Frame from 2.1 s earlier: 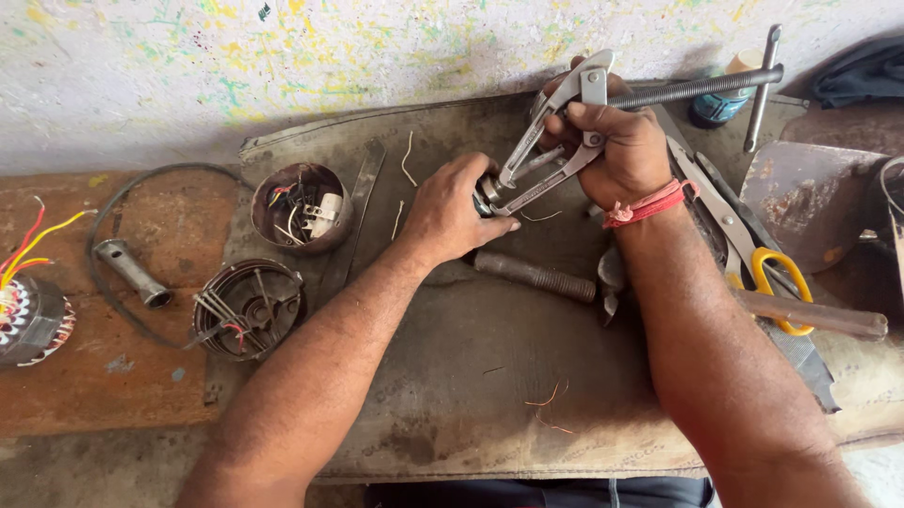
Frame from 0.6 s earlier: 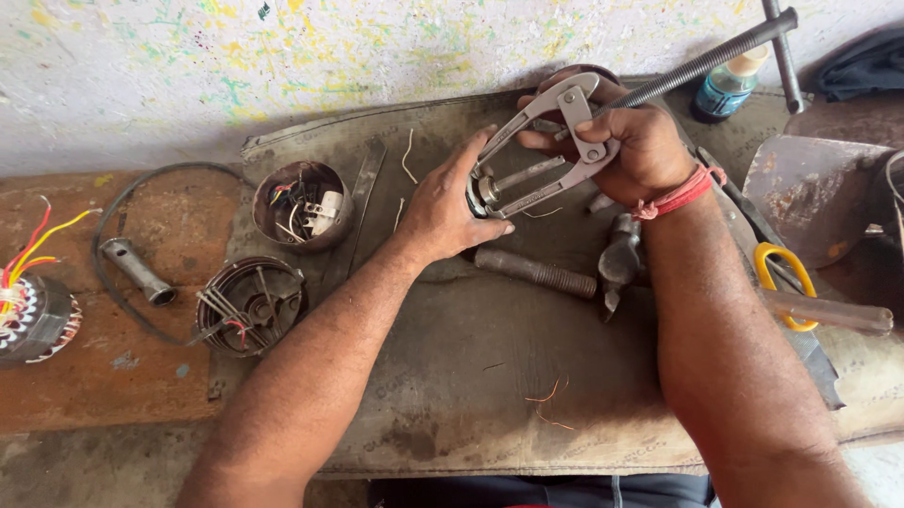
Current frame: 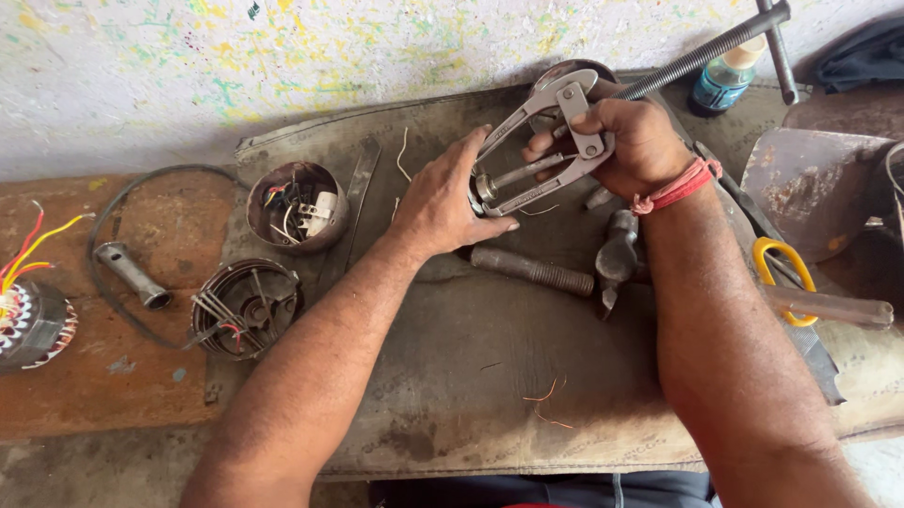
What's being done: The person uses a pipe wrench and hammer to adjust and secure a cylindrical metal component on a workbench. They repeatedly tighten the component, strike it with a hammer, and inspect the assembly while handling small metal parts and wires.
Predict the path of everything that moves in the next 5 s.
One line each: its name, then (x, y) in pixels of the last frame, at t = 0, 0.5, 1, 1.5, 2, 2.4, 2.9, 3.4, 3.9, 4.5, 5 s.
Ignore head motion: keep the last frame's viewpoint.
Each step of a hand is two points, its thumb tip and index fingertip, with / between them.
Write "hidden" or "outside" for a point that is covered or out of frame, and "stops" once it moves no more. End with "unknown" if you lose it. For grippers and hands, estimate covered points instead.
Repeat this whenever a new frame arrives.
left hand: (512, 226)/(481, 124) (511, 236)/(481, 137) (519, 227)/(480, 144) (526, 220)/(490, 114) (523, 214)/(493, 124) (522, 215)/(492, 126) (517, 210)/(490, 138) (521, 201)/(483, 137) (518, 207)/(483, 140) (519, 210)/(485, 135) (511, 213)/(482, 133)
right hand: (587, 119)/(545, 98) (581, 126)/(571, 118) (583, 127)/(577, 128) (581, 133)/(571, 118) (583, 139)/(573, 127) (585, 140)/(572, 128) (590, 143)/(576, 133) (654, 64)/(637, 39) (658, 39)/(634, 58) (656, 47)/(632, 65) (659, 65)/(637, 65)

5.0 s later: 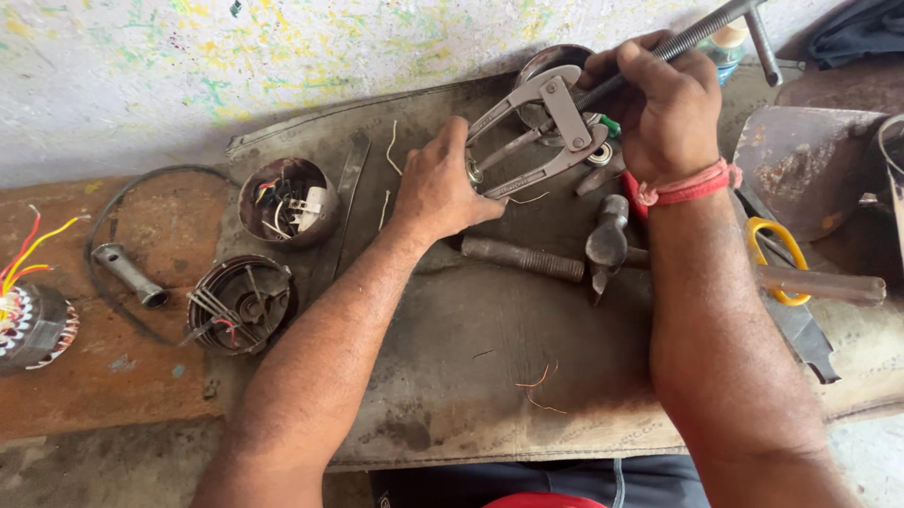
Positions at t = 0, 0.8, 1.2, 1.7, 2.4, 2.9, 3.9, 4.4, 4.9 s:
two-jaw bearing puller with T-handle: (572, 109) (563, 106) (564, 109) (563, 109) (538, 97) (524, 139) (557, 183) (579, 193) (572, 198)
motor rotor with shaft and bearing: (473, 171) (470, 171) (469, 172) (469, 173) (460, 171) (445, 189) (464, 225) (466, 223) (459, 231)
thick threaded steel rod: (523, 257) (523, 257) (523, 257) (523, 257) (523, 257) (515, 253) (528, 130) (556, 73) (592, 119)
left hand: (497, 206)/(465, 127) (496, 208)/(463, 126) (492, 209)/(462, 131) (490, 206)/(463, 138) (492, 201)/(453, 141) (483, 211)/(444, 150) (502, 261)/(428, 102) (506, 265)/(432, 108) (493, 262)/(429, 114)
right hand: (634, 51)/(612, 52) (630, 66)/(634, 36) (611, 55)/(629, 40) (616, 60)/(627, 39) (542, 191)/(555, 187) (522, 271)/(535, 250) (561, 139)/(547, 110) (597, 102)/(578, 78) (569, 144)/(550, 115)

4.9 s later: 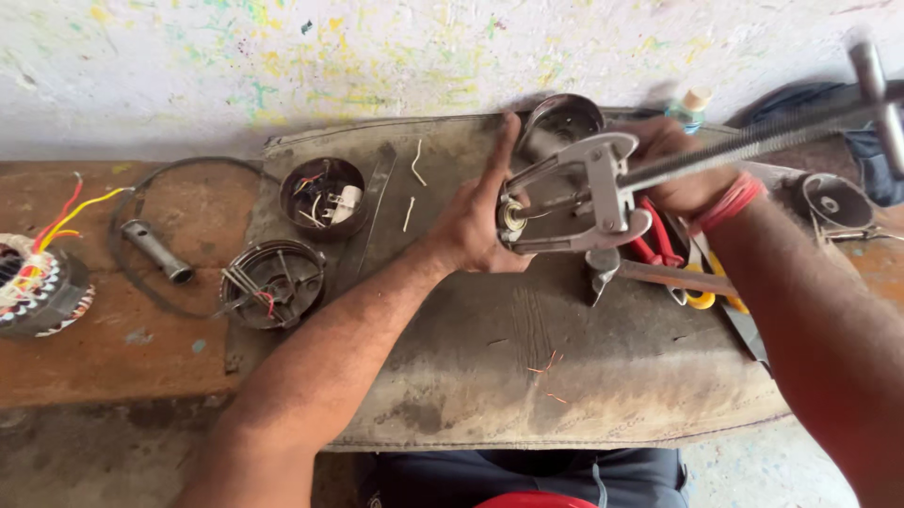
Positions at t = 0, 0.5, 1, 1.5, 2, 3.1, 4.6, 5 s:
two-jaw bearing puller with T-handle: (619, 185) (601, 188) (569, 188) (554, 198) (551, 197) (691, 210) stops
motor rotor with shaft and bearing: (511, 216) (506, 206) (473, 201) (466, 199) (471, 200) (495, 205) (493, 193) (494, 193)
thick threaded steel rod: (609, 145) (623, 176) (595, 225) (557, 266) (543, 264) stops
left hand: (531, 249)/(507, 117) (514, 202)/(513, 178) (481, 183)/(481, 146) (470, 178)/(483, 154) (468, 201)/(486, 156) (494, 236)/(502, 192) (493, 224)/(497, 175) (495, 225)/(490, 177)
right hand: (602, 156)/(585, 135) (631, 177)/(622, 176) (601, 219)/(588, 216) (574, 286)/(561, 274) (529, 223)/(540, 177) (602, 212)/(616, 191) (493, 200)/(512, 186) (490, 199)/(517, 191)

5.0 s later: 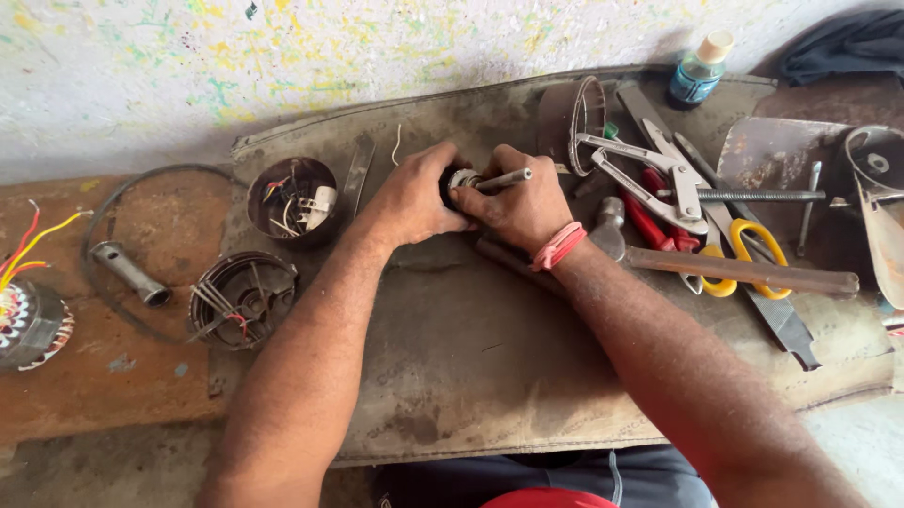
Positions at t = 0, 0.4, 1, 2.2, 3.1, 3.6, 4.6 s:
motor rotor with shaft and bearing: (465, 186) (462, 189) (466, 185) (459, 185) (457, 190) (457, 187) (478, 207)
left hand: (470, 221)/(461, 166) (464, 225)/(474, 169) (473, 219)/(463, 165) (473, 215)/(463, 169) (467, 224)/(476, 170) (462, 223)/(460, 175) (378, 111)/(362, 94)
right hand: (458, 195)/(490, 182) (466, 205)/(487, 181) (461, 189)/(489, 181) (450, 182)/(491, 188) (455, 202)/(484, 181) (489, 209)/(517, 202) (588, 195)/(595, 178)

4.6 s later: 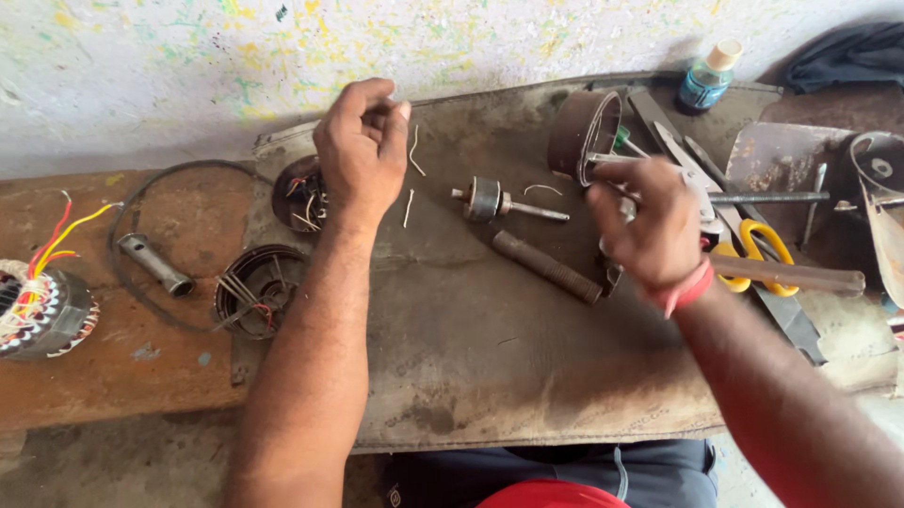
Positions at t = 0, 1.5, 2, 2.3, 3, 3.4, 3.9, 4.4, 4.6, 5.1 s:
motor rotor with shaft and bearing: (494, 202) (494, 202) (494, 202) (494, 202) (494, 202) (496, 207) (479, 189) (442, 171) (437, 175) (460, 188)
thick threaded steel rod: (548, 267) (598, 273) (584, 284) stops
wooden-handled hammer: (723, 265) (723, 265) (723, 265) (717, 276) (729, 264) (692, 297) (582, 264) (589, 241) stops
dark steel chisel: (718, 176) (718, 176) (718, 176) (718, 176) (718, 176) (718, 176) (718, 176) (718, 176) (699, 173) (641, 165)
left hand: (402, 109)/(388, 92) (464, 197)/(468, 175) (429, 186)/(424, 168) (395, 172)/(390, 157) (429, 239)/(425, 205) (459, 225)/(500, 174) (478, 214)/(474, 165) (455, 185)/(444, 153) (450, 184)/(436, 161) (477, 205)/(452, 171)
right hand: (602, 194)/(609, 178) (578, 274)/(606, 235) (732, 239)/(747, 222) (656, 284)/(659, 259) (687, 268)/(707, 249) (645, 320)/(649, 289) (538, 292)/(538, 265) (557, 245)/(570, 230) (685, 151)/(703, 142) (746, 108)/(760, 100)

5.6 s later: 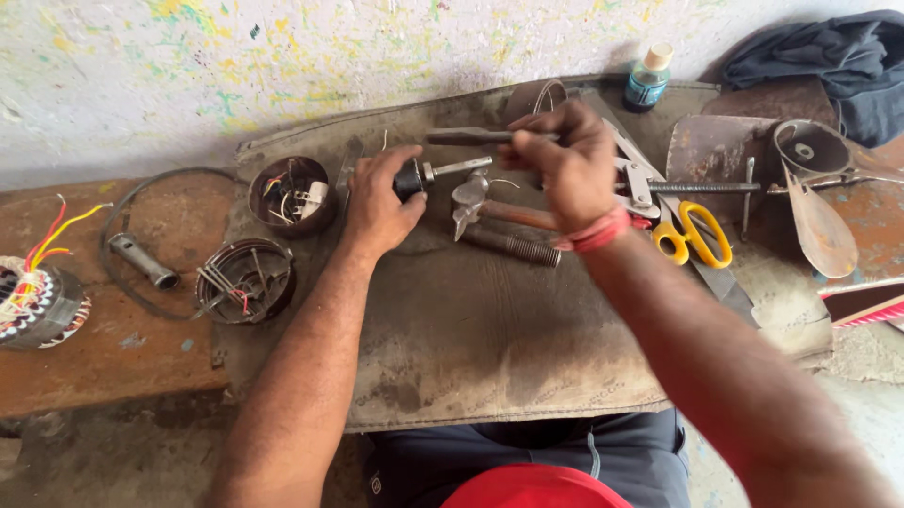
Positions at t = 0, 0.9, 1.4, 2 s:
motor rotor with shaft and bearing: (417, 175) (433, 182) stops
wooden-handled hammer: (537, 217) (580, 212) (594, 216) (458, 31)
dark steel chisel: (494, 137) (410, 123) (419, 124) (411, 128)
left hand: (419, 198)/(416, 151) (427, 129)/(419, 116) (436, 140)/(429, 137) (432, 142)/(425, 141)
right hand: (523, 134)/(538, 128) (530, 222)/(532, 202) (546, 222)/(560, 203) (425, 45)/(449, 33)

